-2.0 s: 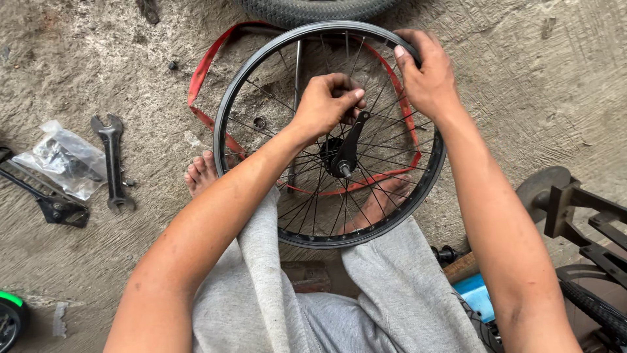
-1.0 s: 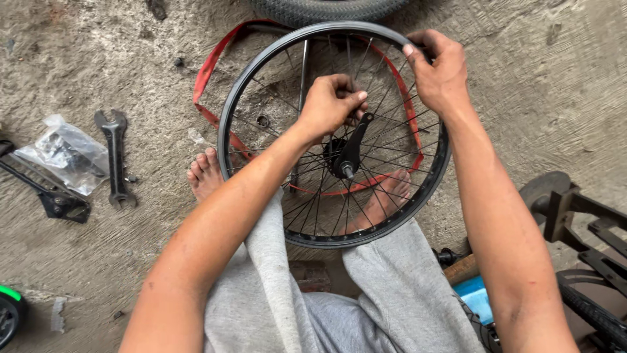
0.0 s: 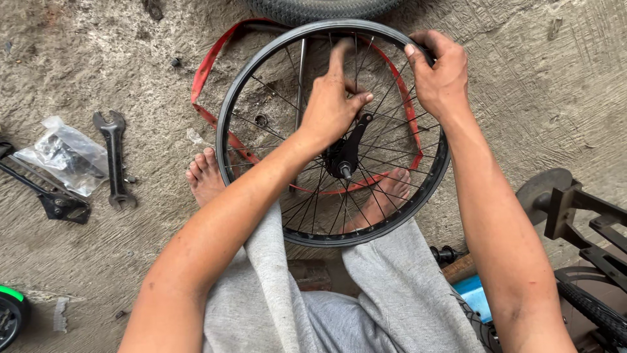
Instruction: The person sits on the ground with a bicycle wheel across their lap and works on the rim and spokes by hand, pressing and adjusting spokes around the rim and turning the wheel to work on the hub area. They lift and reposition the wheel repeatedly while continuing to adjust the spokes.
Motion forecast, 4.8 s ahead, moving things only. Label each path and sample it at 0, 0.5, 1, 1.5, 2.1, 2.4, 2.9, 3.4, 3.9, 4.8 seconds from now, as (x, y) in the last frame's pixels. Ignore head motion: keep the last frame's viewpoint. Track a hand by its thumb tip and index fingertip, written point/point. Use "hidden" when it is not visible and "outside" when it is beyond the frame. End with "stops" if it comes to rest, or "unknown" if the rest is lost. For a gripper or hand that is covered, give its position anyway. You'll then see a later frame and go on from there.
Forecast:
black spoked bicycle wheel: (333, 134) (333, 134) (334, 134) (333, 133) (333, 134) (336, 135) (344, 144) (361, 141) (383, 125) (392, 122)
black bicycle kickstand: (41, 193) (41, 193) (41, 193) (41, 193) (41, 193) (41, 193) (41, 193) (41, 193) (43, 157) (38, 142)
clear plastic bag of parts: (66, 157) (66, 157) (66, 157) (66, 157) (66, 157) (66, 157) (66, 157) (66, 157) (69, 140) (76, 143)
black ridged rubber piece: hidden hidden hidden hidden hidden hidden outside outside outside (18, 94)
left hand: (372, 92)/(357, 45) (366, 97)/(356, 51) (367, 99)/(357, 52) (369, 94)/(356, 66) (370, 96)/(349, 42) (316, 63)/(302, 33) (125, 59)/(122, 54) outside (63, 132)/(49, 138) outside
right hand: (408, 47)/(412, 39) (409, 48)/(412, 40) (410, 50)/(412, 42) (410, 49)/(413, 41) (411, 50)/(414, 42) (415, 53)/(417, 43) (449, 76)/(453, 70) (469, 76)/(469, 73) (486, 66)/(486, 65) (501, 52)/(498, 55)

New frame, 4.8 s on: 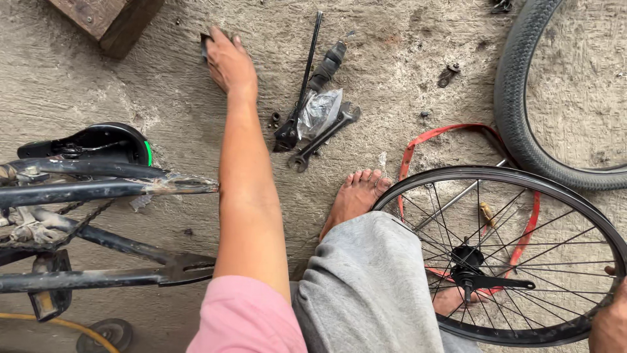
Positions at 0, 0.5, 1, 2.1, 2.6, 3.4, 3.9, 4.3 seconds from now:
black spoked bicycle wheel: (493, 257) (491, 259) (486, 270) (527, 280) (503, 263) (520, 290) (515, 283) (496, 297)
small metal spoke nipple: hidden hidden hidden outside (625, 251) outside outside hidden
right hand: (622, 276)/(611, 275) outside/(609, 287) (613, 296)/(620, 287) outside outside/(620, 254) outside outside outside

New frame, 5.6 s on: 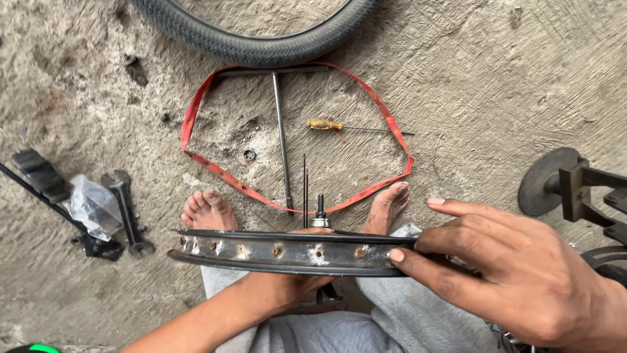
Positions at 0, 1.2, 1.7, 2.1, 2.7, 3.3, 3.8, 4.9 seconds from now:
black spoked bicycle wheel: (312, 253) (306, 236) (328, 203) (321, 202) (314, 212) (315, 205) (318, 204) (309, 215)
left hand: (338, 273)/(341, 251) (365, 270)/(370, 211) (373, 221)/(354, 203) (373, 219)/(351, 200) (370, 229)/(357, 202) (373, 226)/(364, 189) (376, 226)/(358, 201) (371, 239)/(356, 212)
right hand: (435, 285)/(405, 250) (438, 249)/(423, 226) (461, 169)/(444, 153) (474, 172)/(472, 153) (436, 204)/(448, 177) (460, 182)/(456, 157) (461, 170)/(442, 156) (487, 211)/(497, 201)

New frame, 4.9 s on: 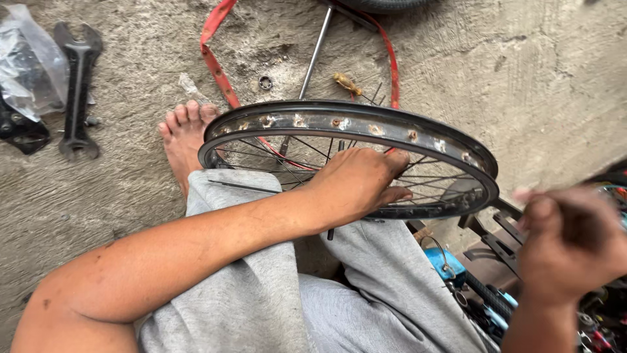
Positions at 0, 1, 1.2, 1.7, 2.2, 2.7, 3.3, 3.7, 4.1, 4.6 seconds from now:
black spoked bicycle wheel: (348, 162) (345, 174) (345, 175) (343, 177) stops
left hand: (408, 195)/(396, 170) (402, 203)/(389, 179) (402, 204)/(389, 180) (401, 207)/(391, 181) (400, 209)/(394, 179) (400, 209)/(393, 180) (401, 210)/(393, 182) (402, 213)/(396, 184) stops
right hand: (518, 190)/(525, 185) (463, 195)/(459, 190) (465, 198)/(461, 193) (466, 200)/(461, 196) (467, 198)/(463, 196) (467, 199)/(463, 192) (468, 204)/(464, 199) (469, 208)/(464, 204) (470, 213)/(464, 206) (465, 210)/(460, 206)

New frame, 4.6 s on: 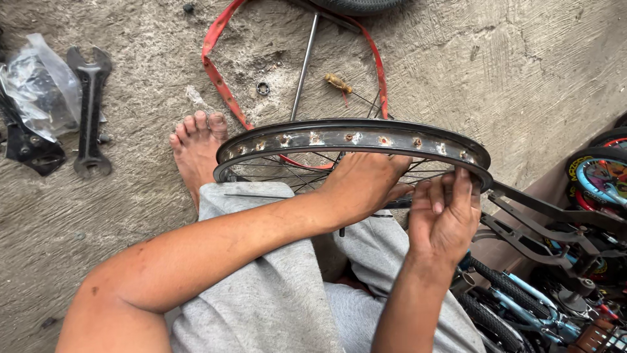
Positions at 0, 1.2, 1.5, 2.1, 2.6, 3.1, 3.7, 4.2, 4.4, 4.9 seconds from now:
black spoked bicycle wheel: (352, 165) (353, 158) (350, 162) (348, 208) (353, 207) (352, 204) (354, 184) (361, 175) (363, 172) (364, 170)
left hand: (410, 188)/(402, 160) (427, 152)/(393, 138) (431, 159)/(396, 144) (412, 234)/(423, 220) (409, 231)/(418, 212) (405, 228)/(412, 211) (413, 216)/(421, 201) (431, 188)/(452, 164) (430, 183)/(454, 159) (434, 184)/(457, 164)
right hand: (467, 176)/(461, 173) (400, 175)/(404, 170) (394, 189)/(405, 175) (466, 238)/(475, 221) (451, 239)/(455, 217) (455, 236)/(455, 212) (464, 202)/(464, 184) (475, 169)/(473, 155) (473, 164)/(475, 150) (479, 158)/(482, 153)

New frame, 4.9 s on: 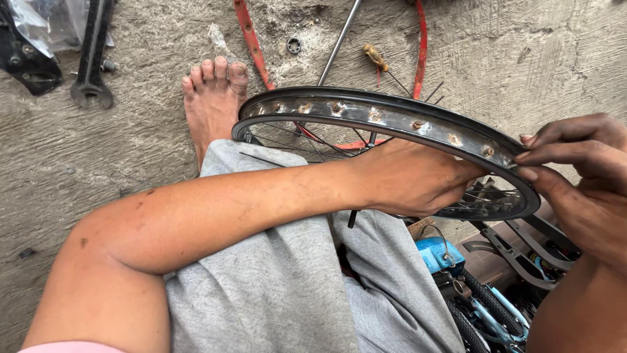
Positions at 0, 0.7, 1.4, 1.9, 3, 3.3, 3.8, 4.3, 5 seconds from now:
black spoked bicycle wheel: (384, 157) (389, 149) (390, 146) (389, 144) (385, 177) (378, 186) (366, 190) (351, 187) (348, 187)
left hand: (460, 186)/(488, 170) (470, 178)/(494, 164) (472, 173)/(493, 158) (470, 167)/(486, 153) (478, 218)/(491, 193) (469, 218)/(471, 206) (459, 198)/(463, 185) (450, 172)/(456, 166) (449, 178)/(449, 166)
right hand: (518, 168)/(524, 162) (538, 158)/(537, 158) (544, 154)/(544, 153) (544, 153)/(539, 145) (492, 211)/(501, 203) (485, 220)/(495, 204) (494, 208)/(498, 183) (512, 186)/(489, 162) (526, 183)/(513, 150)

